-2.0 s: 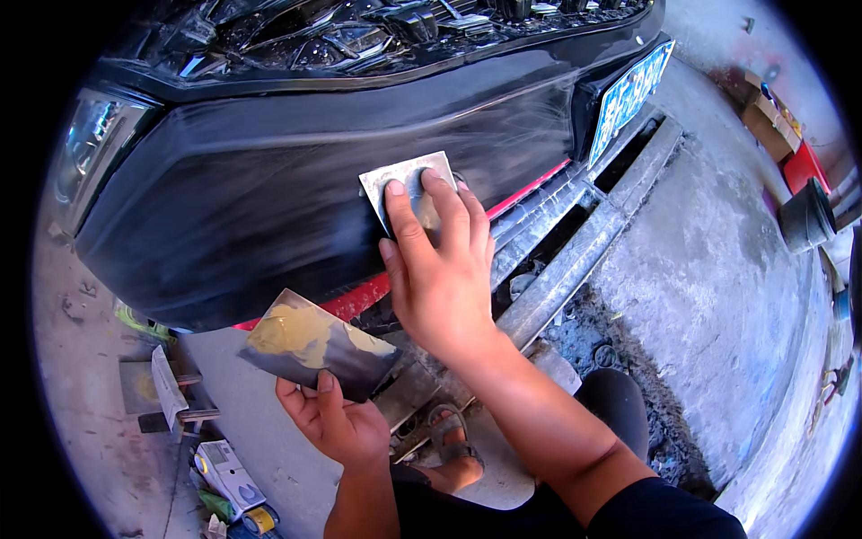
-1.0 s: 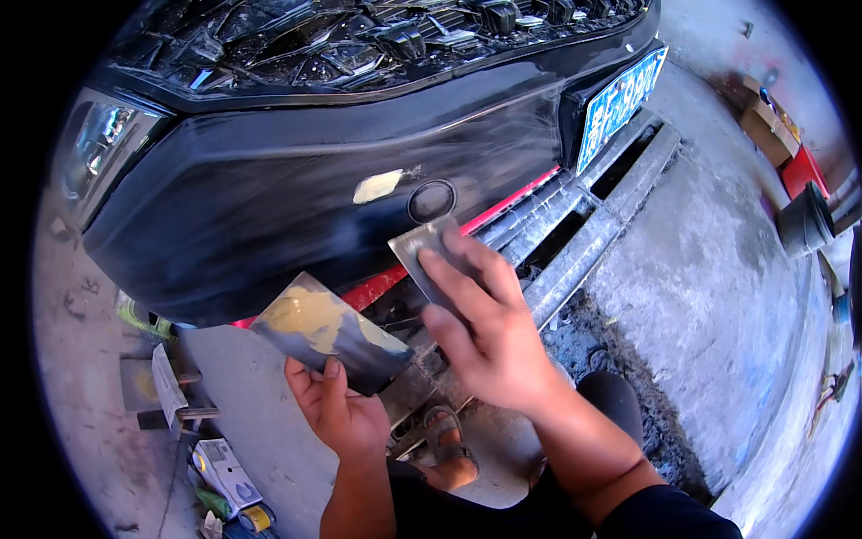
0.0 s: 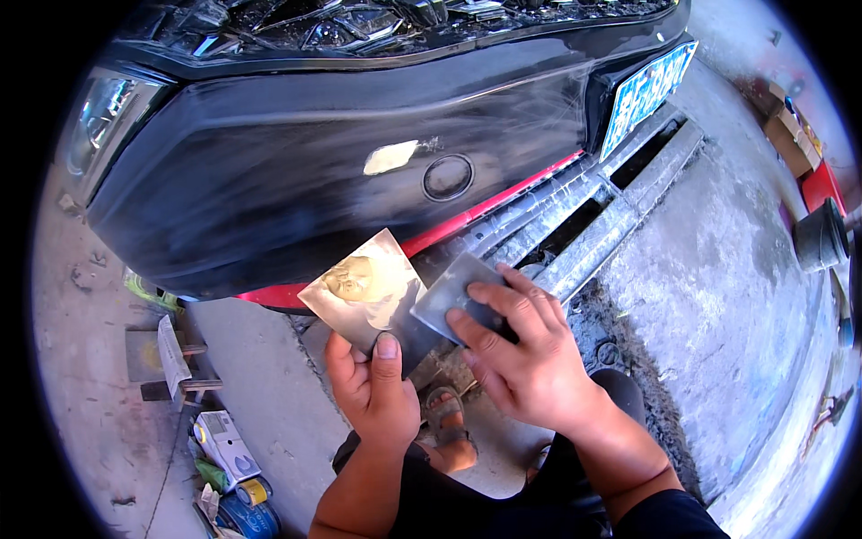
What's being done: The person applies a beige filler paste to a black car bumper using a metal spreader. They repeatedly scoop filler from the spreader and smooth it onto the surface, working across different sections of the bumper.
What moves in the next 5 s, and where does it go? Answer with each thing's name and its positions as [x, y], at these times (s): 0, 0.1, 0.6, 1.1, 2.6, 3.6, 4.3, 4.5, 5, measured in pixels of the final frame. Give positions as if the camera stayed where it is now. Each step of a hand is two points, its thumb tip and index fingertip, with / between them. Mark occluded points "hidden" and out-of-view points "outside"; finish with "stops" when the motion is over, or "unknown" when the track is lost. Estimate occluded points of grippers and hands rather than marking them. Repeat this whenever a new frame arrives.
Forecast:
metal filler spreader: [462, 299] [467, 308] [503, 358] hidden [145, 437] [193, 310] [196, 302] [196, 304] [178, 301]
metal palette with beige filler: [370, 296] [376, 296] [387, 344] [174, 527] [111, 404] [141, 357] [140, 355] [140, 351] [132, 333]
left hand: [386, 346]/[351, 303] [388, 341]/[356, 300] [398, 399]/[365, 345] outside/[177, 529] [105, 415]/[109, 392] [130, 355]/[142, 351] [130, 353]/[141, 349] [128, 349]/[140, 345] [121, 332]/[133, 324]
right hand: [480, 356]/[462, 318] [487, 358]/[467, 326] [527, 429]/[503, 379] unknown

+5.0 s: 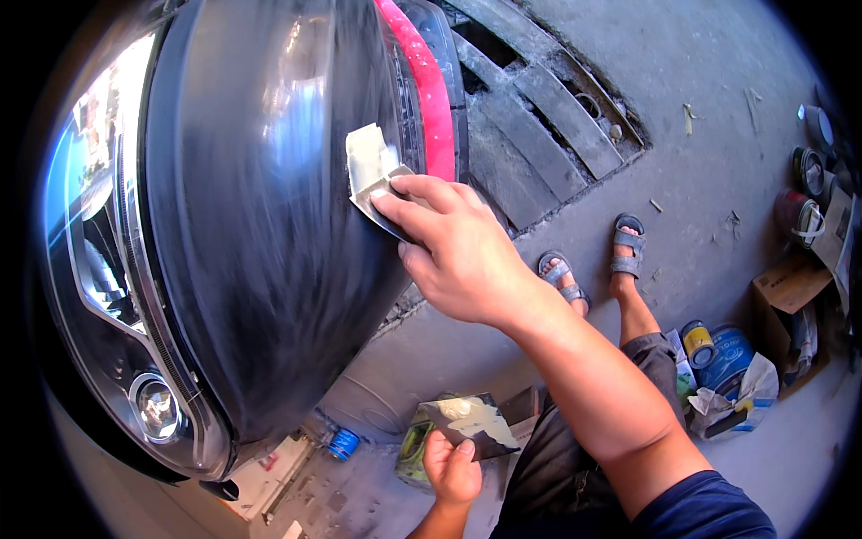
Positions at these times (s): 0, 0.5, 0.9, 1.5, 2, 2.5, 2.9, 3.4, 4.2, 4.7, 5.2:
metal filler spreader: [388, 205] [399, 246] [413, 283] [396, 140] [384, 254] [438, 340] [456, 259] [396, 148] [408, 144] [395, 170] [408, 226]
metal palette with beige filler: [471, 424] [435, 429] [378, 402] [343, 430] [336, 435] [336, 398] [331, 411] [374, 404] [364, 392] stops
left hand: [468, 448]/[458, 418] [435, 452]/[418, 413] [389, 434]/[352, 389] [356, 457]/[310, 417] [346, 461]/[305, 422] [360, 434]/[315, 398] [359, 448]/[310, 414] [394, 436]/[353, 400] [384, 425]/[341, 383] [381, 427]/[341, 389] [375, 424]/[337, 386]
right hand: [419, 243]/[386, 199] [417, 288]/[392, 247] [438, 329]/[413, 289] [421, 172]/[399, 121] [399, 302]/[381, 248] [460, 394]/[441, 348] [466, 298]/[452, 249] [413, 181]/[394, 145] [425, 174]/[407, 143] [414, 208]/[398, 168] [412, 270]/[407, 230]

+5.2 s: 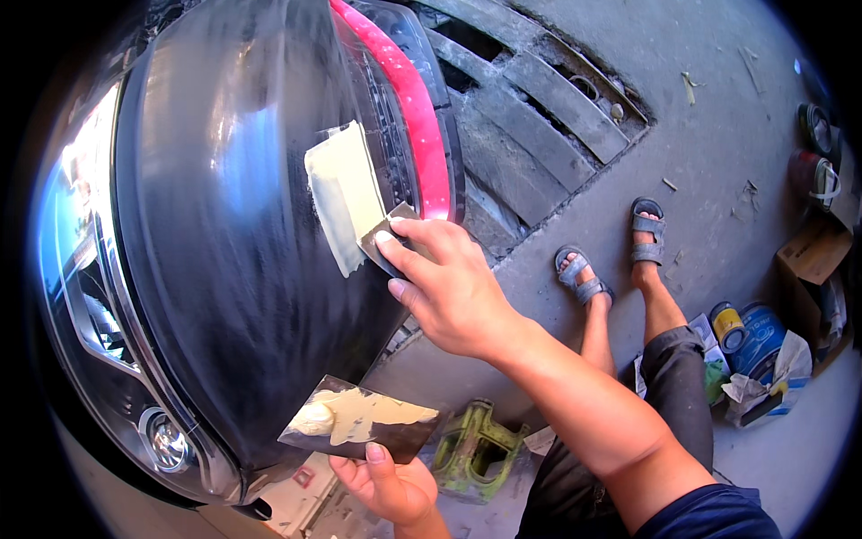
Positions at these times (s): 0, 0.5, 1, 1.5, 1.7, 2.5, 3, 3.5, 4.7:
metal filler spreader: [391, 240] [400, 272] [373, 284] [340, 167] [349, 234] [383, 128] [376, 218] [412, 320] [417, 272]
metal palette with beige filler: [361, 420] [357, 428] [342, 448] [349, 454] [346, 448] [326, 431] [340, 411] [354, 391] [358, 425]
left hand: [375, 450]/[336, 412] [372, 459]/[330, 423] [357, 476]/[316, 437] [364, 482]/[317, 446] [362, 477]/[317, 439] [333, 464]/[293, 421] unknown
right hand: [403, 286]/[388, 244] [411, 314]/[398, 275] [381, 325]/[373, 277] [353, 191]/[353, 159] [363, 273]/[353, 222] [398, 148]/[387, 113] [392, 264]/[375, 217] [456, 392]/[421, 334] [425, 304]/[414, 264]

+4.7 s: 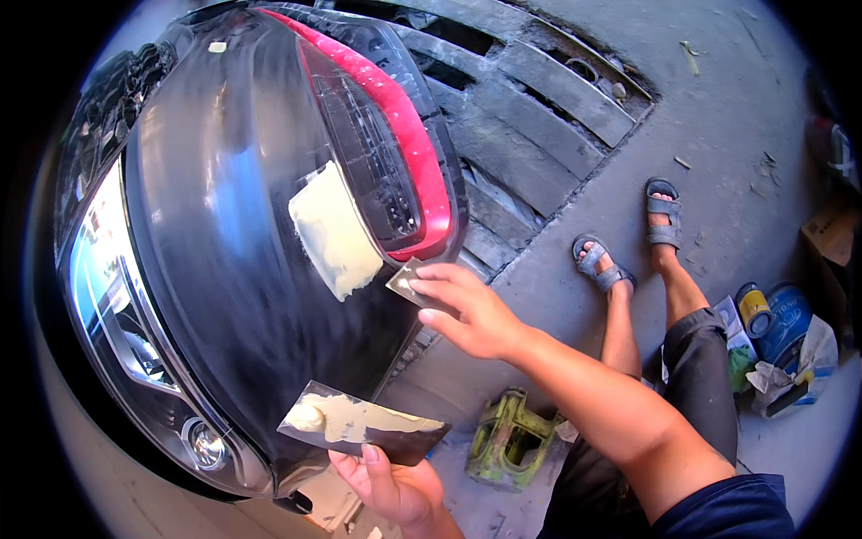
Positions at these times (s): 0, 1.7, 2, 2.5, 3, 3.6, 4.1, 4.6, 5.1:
metal filler spreader: [412, 284] [379, 207] [359, 223] [435, 332] [352, 213] [404, 292] [418, 367] [380, 410] [352, 418]
metal palette with beige filler: [362, 424] [355, 418] [354, 419] [349, 407] [353, 425] [367, 413] [436, 429] [394, 476] [374, 485]
left hand: [368, 447]/[329, 414] [357, 443]/[321, 408] [356, 445]/[321, 410] [354, 433]/[319, 398] [361, 449]/[325, 416] [376, 439]/[343, 403] [433, 448]/[425, 397] [396, 489]/[379, 446] [366, 496]/[354, 454]
right hand: [423, 313]/[410, 277] [380, 241]/[382, 198] [363, 254]/[366, 208] [460, 364]/[437, 325] [367, 230]/[359, 192] [425, 324]/[408, 287] [444, 331]/[391, 341] [311, 194]/[354, 151] [368, 313]/[403, 253]

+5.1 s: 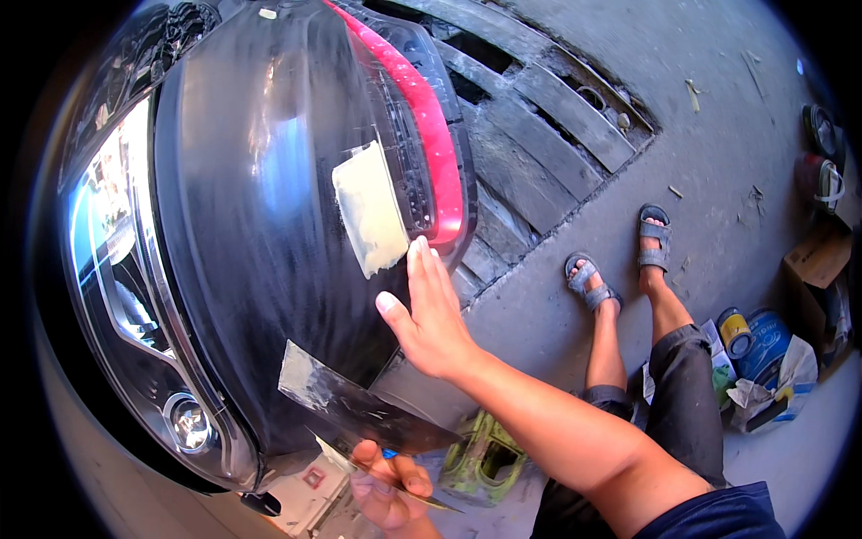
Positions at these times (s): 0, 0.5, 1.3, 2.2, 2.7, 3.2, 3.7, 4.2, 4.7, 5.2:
metal filler spreader: [361, 404] [370, 408] [435, 429] [618, 470] [482, 419] [528, 377] [460, 296] [434, 272] [426, 278] [424, 287]
metal palette with beige filler: [380, 476] [381, 479] [423, 483] [512, 487] [416, 432] [402, 407] [479, 406] hidden hidden hidden
left hand: [371, 489]/[361, 443] [379, 488]/[358, 441] [414, 496]/[413, 452] [506, 509]/[497, 474] [409, 452]/[404, 421] [410, 436]/[398, 414] [472, 418]/[471, 407] [469, 422]/[471, 416] stops
right hand: [384, 298]/[420, 246] [377, 332]/[407, 267] [456, 415]/[416, 407] [648, 491]/[587, 435] [502, 446]/[479, 440] [530, 412]/[524, 379] [462, 319]/[458, 289] [433, 295]/[436, 265] [431, 300]/[431, 270] [432, 307]/[430, 278]

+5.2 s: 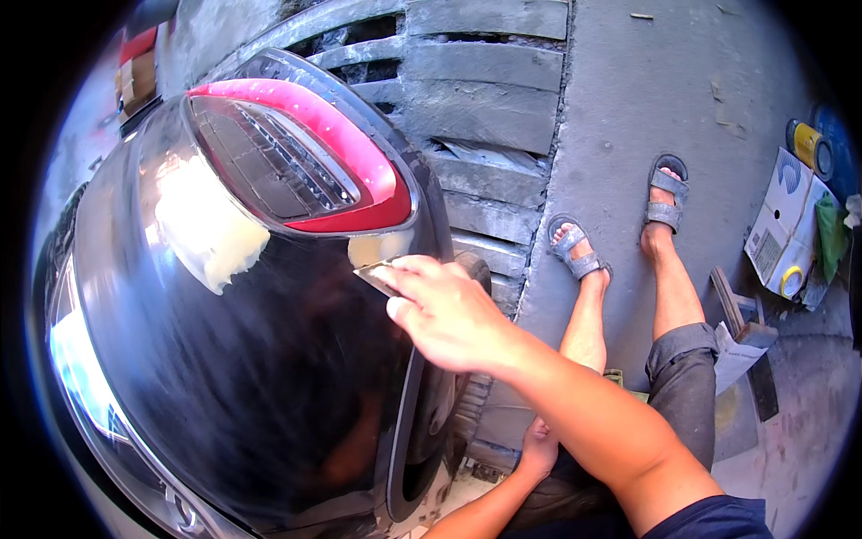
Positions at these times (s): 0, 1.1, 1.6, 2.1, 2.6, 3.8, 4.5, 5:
metal filler spreader: [379, 276] [402, 272] [402, 251] [413, 288] [419, 261] [416, 298] [417, 284] [540, 343]
left hand: [564, 419]/[564, 408] [564, 423]/[567, 416] [566, 423]/[568, 418] [567, 425]/[568, 415] [570, 423]/[573, 413] [573, 422]/[576, 414] [566, 414]/[563, 403] [461, 380]/[442, 354]
right hand: [397, 297]/[385, 262] [417, 289]/[407, 256] [414, 279]/[404, 243] [430, 311]/[416, 276] [435, 286]/[425, 249] [436, 316]/[422, 283] [437, 324]/[424, 285] [563, 387]/[537, 354]

